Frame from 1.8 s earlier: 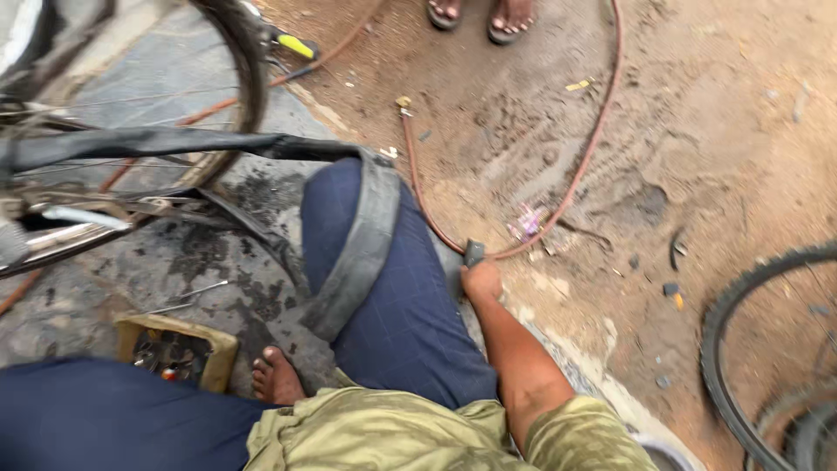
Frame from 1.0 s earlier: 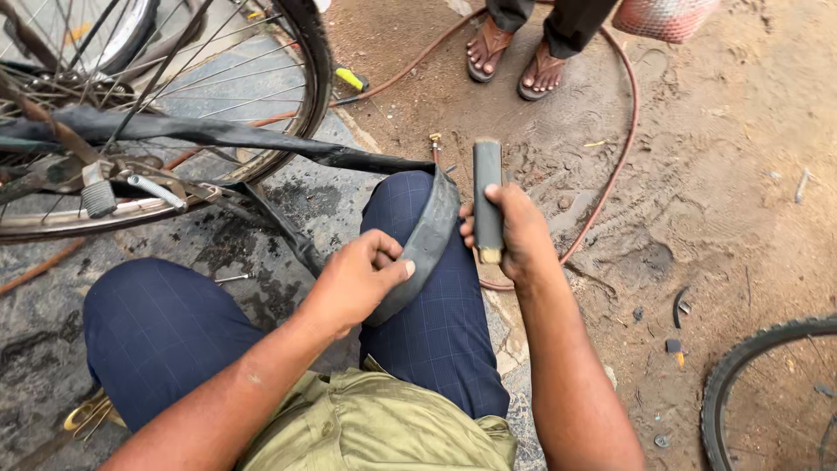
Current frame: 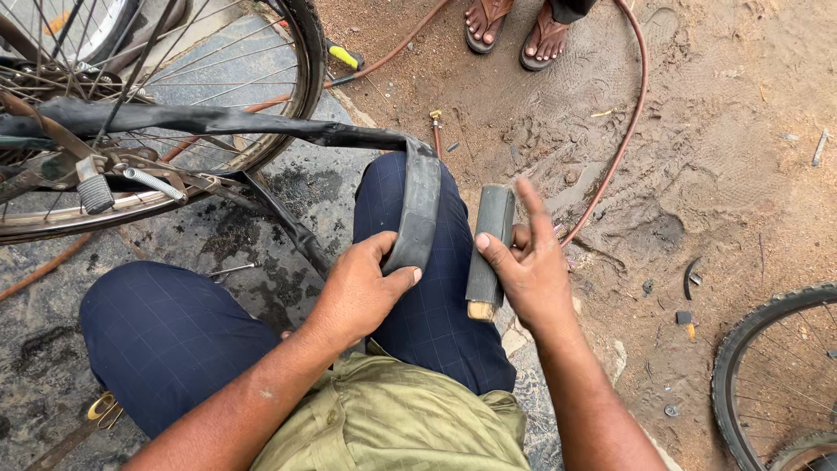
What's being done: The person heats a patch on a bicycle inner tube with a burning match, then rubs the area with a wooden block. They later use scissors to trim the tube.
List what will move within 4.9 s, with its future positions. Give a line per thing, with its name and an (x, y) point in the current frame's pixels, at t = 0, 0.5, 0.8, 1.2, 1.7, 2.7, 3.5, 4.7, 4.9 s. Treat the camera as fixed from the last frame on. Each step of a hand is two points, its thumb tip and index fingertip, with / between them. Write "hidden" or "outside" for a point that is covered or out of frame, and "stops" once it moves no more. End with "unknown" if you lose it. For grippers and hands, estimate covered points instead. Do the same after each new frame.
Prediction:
sandpaper-wrapped wooden block: (489, 251) (483, 265) (434, 303) (468, 275) (437, 301) (442, 240) (421, 301) (428, 293) (475, 193)
black bicycle inner tube: (420, 148) (423, 154) (425, 154) (435, 153) (433, 149) (432, 147) (431, 151) (438, 155) (434, 148)
left hand: (416, 271)/(409, 258) (414, 265)/(410, 251) (420, 261)/(419, 245) (425, 262)/(425, 247) (423, 262)/(429, 245) (415, 264)/(428, 241) (402, 263)/(411, 245) (422, 267)/(428, 244) (414, 269)/(423, 238)
right hand: (483, 243)/(526, 188) (473, 252)/(521, 199) (433, 289)/(475, 228) (469, 221)/(522, 171) (444, 249)/(490, 194) (443, 225)/(479, 179) (424, 243)/(461, 190) (435, 261)/(476, 204) (475, 183)/(515, 151)

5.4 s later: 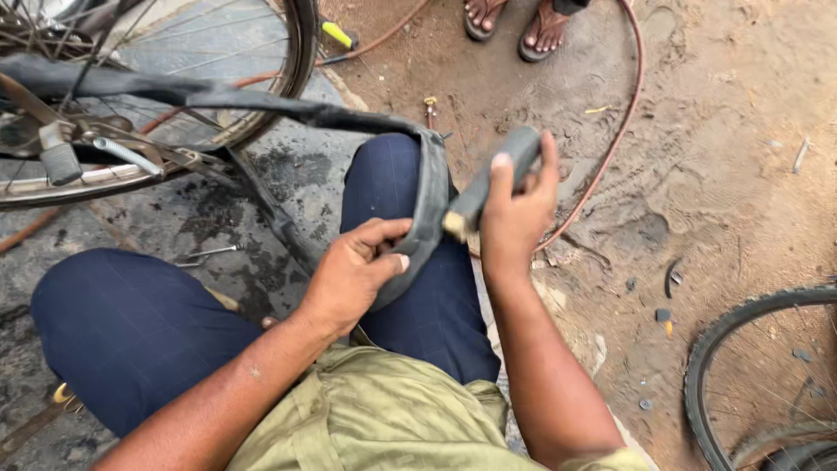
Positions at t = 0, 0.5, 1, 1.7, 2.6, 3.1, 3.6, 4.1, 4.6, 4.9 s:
sandpaper-wrapped wooden block: (492, 182) (471, 223) (434, 279) (472, 177) (484, 176) (513, 178) (487, 211) (442, 278) (423, 282) (490, 204)
black bicycle inner tube: (430, 140) (430, 139) (439, 138) (444, 148) (446, 154) (452, 154) (439, 146) (435, 142) (429, 150) (430, 150)
left hand: (408, 267)/(417, 230) (407, 269)/(417, 226) (405, 270)/(420, 222) (408, 284)/(425, 226) (408, 290)/(429, 225) (410, 288)/(431, 223) (403, 286)/(428, 224) (397, 281)/(425, 222) stops
right hand: (482, 169)/(530, 139) (476, 201)/(520, 164) (451, 228)/(495, 181) (480, 163)/(518, 135) (494, 165)/(534, 139) (507, 169)/(552, 144) (495, 192)/(536, 162) (456, 224)/(499, 179) (433, 244)/(475, 188) (485, 187)/(528, 158)

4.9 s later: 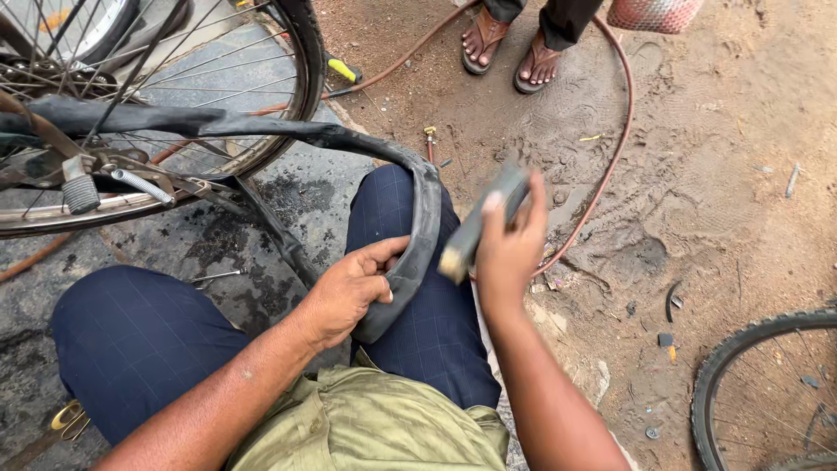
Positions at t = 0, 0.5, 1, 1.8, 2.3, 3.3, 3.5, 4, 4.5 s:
sandpaper-wrapped wooden block: (484, 222) (447, 273) (418, 301) (481, 204) (459, 239) (484, 256) (466, 283) (495, 234) (473, 273)
left hand: (390, 297)/(422, 246) (392, 293)/(418, 236) (395, 293)/(412, 235) (393, 291)/(411, 241) (396, 293)/(410, 237) (403, 273)/(402, 258) (414, 270)/(413, 252) (422, 284)/(428, 259) (420, 283)/(425, 254)
right hand: (479, 207)/(519, 180) (458, 230)/(501, 191) (432, 251)/(472, 203) (478, 193)/(518, 166) (458, 214)/(499, 176) (487, 238)/(514, 201) (462, 275)/(503, 226) (488, 209)/(536, 173) (482, 234)/(526, 194)

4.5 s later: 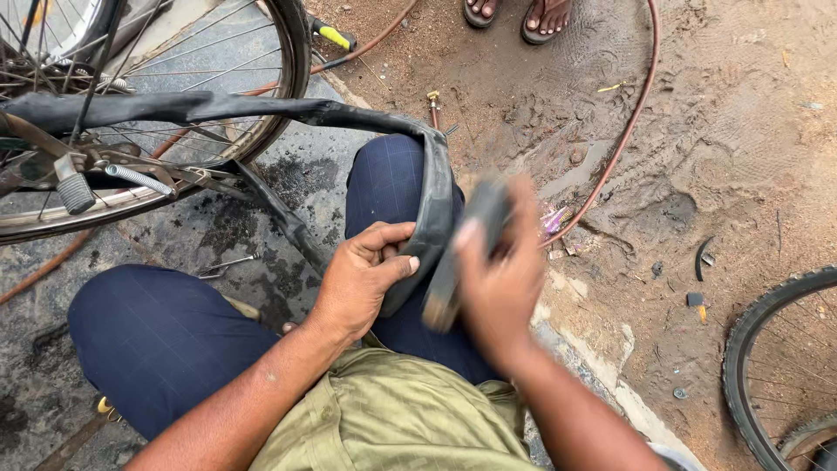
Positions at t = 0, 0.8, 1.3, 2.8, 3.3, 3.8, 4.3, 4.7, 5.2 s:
sandpaper-wrapped wooden block: (466, 254) (491, 170) (499, 176) (429, 282) (434, 264) (502, 241) (486, 206) (491, 162) (485, 164)
left hand: (416, 265)/(420, 234) (415, 271)/(426, 228) (416, 273)/(427, 225) (405, 280)/(425, 216) (408, 281)/(427, 217) (408, 280)/(417, 261) (410, 258)/(421, 242) (413, 261)/(421, 250) (405, 260)/(414, 243)
right hand: (474, 211)/(523, 165) (489, 159)/(531, 125) (489, 175)/(535, 143) (445, 231)/(484, 184) (434, 222)/(476, 169) (497, 234)/(539, 194) (476, 178)/(529, 134) (482, 152)/(529, 115) (475, 157)/(521, 118)

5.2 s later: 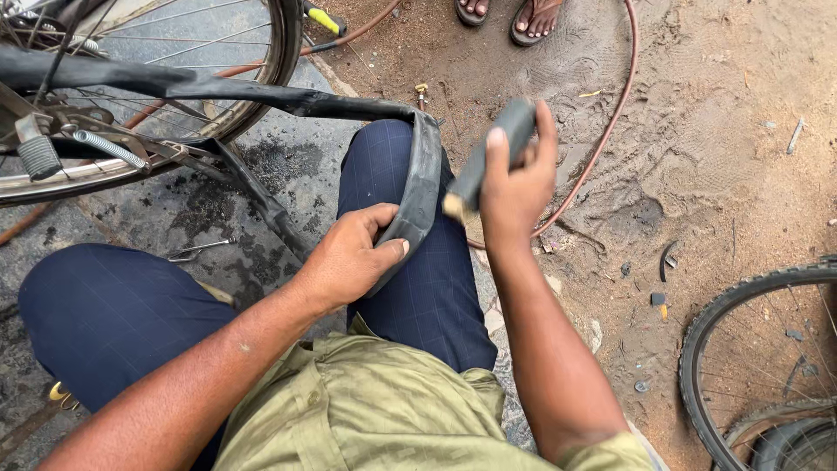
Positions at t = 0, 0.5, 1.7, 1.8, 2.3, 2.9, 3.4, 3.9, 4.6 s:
sandpaper-wrapped wooden block: (489, 157) (479, 175) (428, 223) (451, 178) (460, 164) (465, 180) (460, 213) (435, 254) (447, 177)
left hand: (405, 250)/(413, 234) (400, 250)/(413, 232) (399, 257)/(413, 227) (399, 256)/(412, 228) (397, 258)/(413, 226) (398, 253)/(414, 216) (401, 255)/(418, 213) (399, 253)/(418, 205) (396, 260)/(424, 210)
right hand: (480, 149)/(526, 113) (462, 160)/(508, 117) (431, 213)/(464, 169) (455, 164)/(493, 127) (465, 151)/(502, 119) (458, 156)/(509, 112) (465, 165)/(516, 119) (447, 195)/(493, 143) (458, 161)/(494, 127)

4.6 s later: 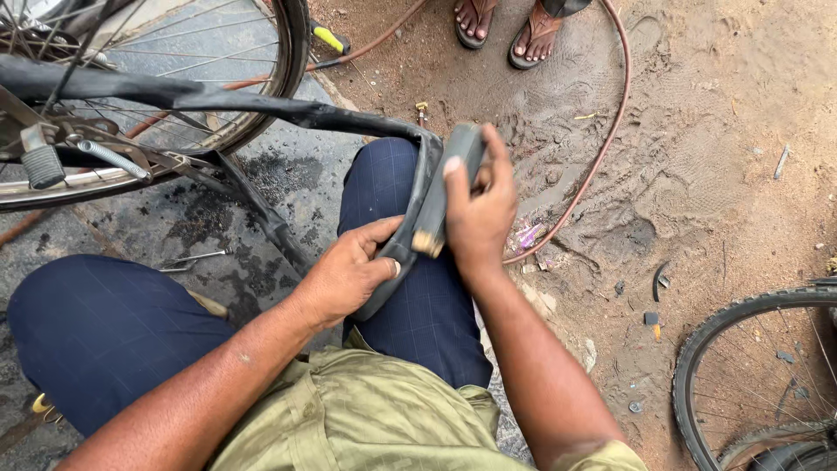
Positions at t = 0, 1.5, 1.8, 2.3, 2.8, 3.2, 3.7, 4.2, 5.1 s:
sandpaper-wrapped wooden block: (447, 188) (484, 174) (436, 209) (447, 185) (459, 163) (441, 185) (458, 169) (473, 163) (458, 177)
right hand: (458, 173)/(493, 140) (482, 163)/(522, 135) (442, 197)/(478, 158) (456, 170)/(492, 138) (466, 152)/(503, 120) (451, 171)/(487, 134) (469, 155)/(503, 125) (479, 152)/(515, 125) (466, 162)/(503, 130)

